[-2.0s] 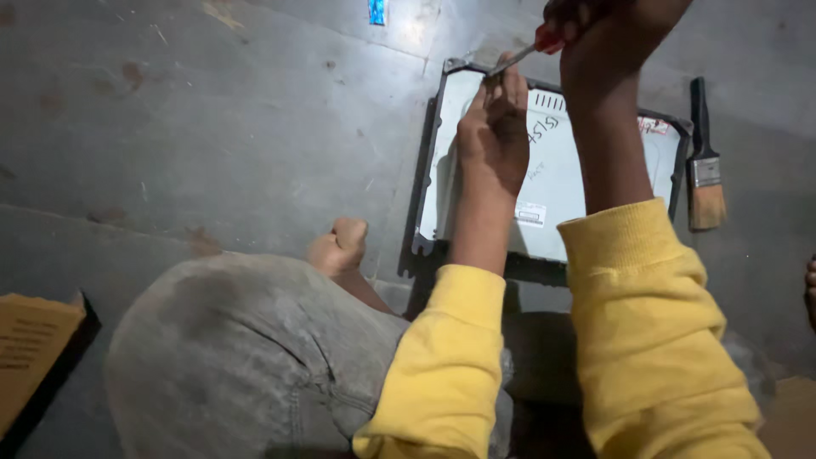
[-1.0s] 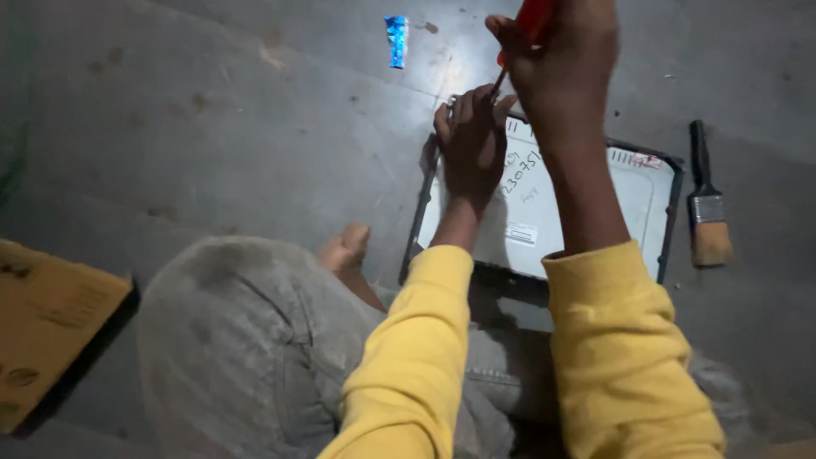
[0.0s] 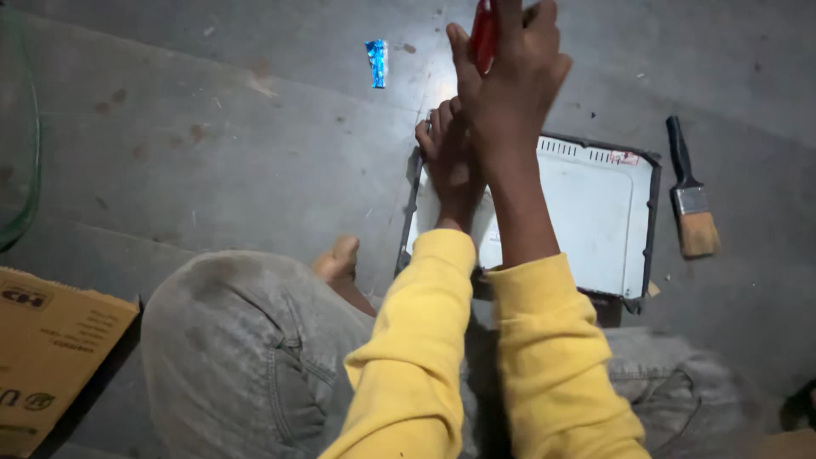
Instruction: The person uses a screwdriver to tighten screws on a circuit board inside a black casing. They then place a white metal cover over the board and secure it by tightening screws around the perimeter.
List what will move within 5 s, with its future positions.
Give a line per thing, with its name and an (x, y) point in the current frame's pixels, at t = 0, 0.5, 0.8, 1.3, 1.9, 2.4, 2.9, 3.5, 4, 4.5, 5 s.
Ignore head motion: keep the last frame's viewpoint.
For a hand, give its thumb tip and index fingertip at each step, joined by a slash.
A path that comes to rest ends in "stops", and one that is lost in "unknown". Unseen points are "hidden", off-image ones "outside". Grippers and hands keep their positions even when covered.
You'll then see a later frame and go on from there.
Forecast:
red-handled screwdriver: (482, 48) (484, 49) (497, 53) (491, 58) (499, 46) (505, 43) (507, 44) (512, 71) (614, 29) (580, 61) (618, 82)
left hand: (486, 122)/(470, 105) (482, 122)/(468, 108) (479, 122)/(475, 102) (478, 117)/(469, 106) (488, 120)/(471, 105) (488, 119)/(473, 105) (474, 124)/(476, 104) (478, 127)/(483, 109) (497, 110)/(479, 102) (509, 105)/(497, 100) (512, 108)/(491, 81)
right hand: (462, 36)/outside (471, 48)/outside (488, 51)/outside (485, 63)/outside (485, 35)/outside (499, 64)/outside outside outside/(547, 20) (627, 3)/(628, 11) (585, 53)/(589, 50) (646, 73)/(640, 66)

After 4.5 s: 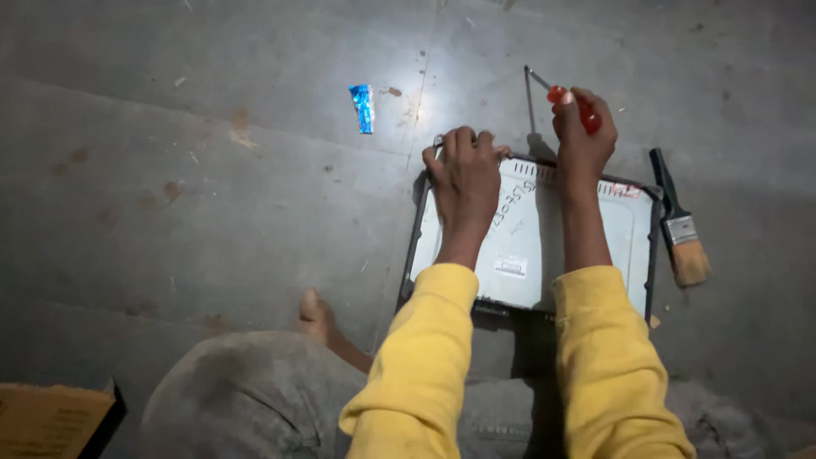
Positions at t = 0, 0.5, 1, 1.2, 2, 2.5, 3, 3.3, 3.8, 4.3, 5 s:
red-handled screwdriver: (565, 102) (610, 128) (625, 285) (616, 304) (575, 300) (519, 278) (440, 238) (422, 221) (452, 227) (459, 244) (451, 239)
black casing with white metal cover: (532, 235) (530, 232) (540, 243) (546, 226) (523, 212) (525, 190) (525, 190) (525, 190) (534, 208) (538, 211) (543, 212)
small dark screw: (527, 68) (550, 80) (525, 250) (495, 223) (471, 265) (434, 256) (396, 284) (394, 275) hidden hidden hidden
left hand: (503, 145)/(490, 140) (507, 149)/(486, 123) (513, 201)/(494, 172) (486, 198)/(484, 190) (456, 240)/(464, 236) (456, 255)/(441, 224) (444, 249)/(431, 223) (444, 247)/(436, 220) (443, 243)/(428, 234) (435, 242)/(429, 229) (436, 240)/(425, 232)
right hand: (571, 95)/(572, 91) (638, 122)/(628, 113) (671, 288)/(637, 263) (671, 311)/(635, 285) (625, 291)/(599, 280) (550, 261)/(544, 258) (434, 213)/(446, 216) (412, 198)/(419, 195) (432, 236)/(469, 178) (447, 239)/(473, 192) (437, 244)/(453, 188)

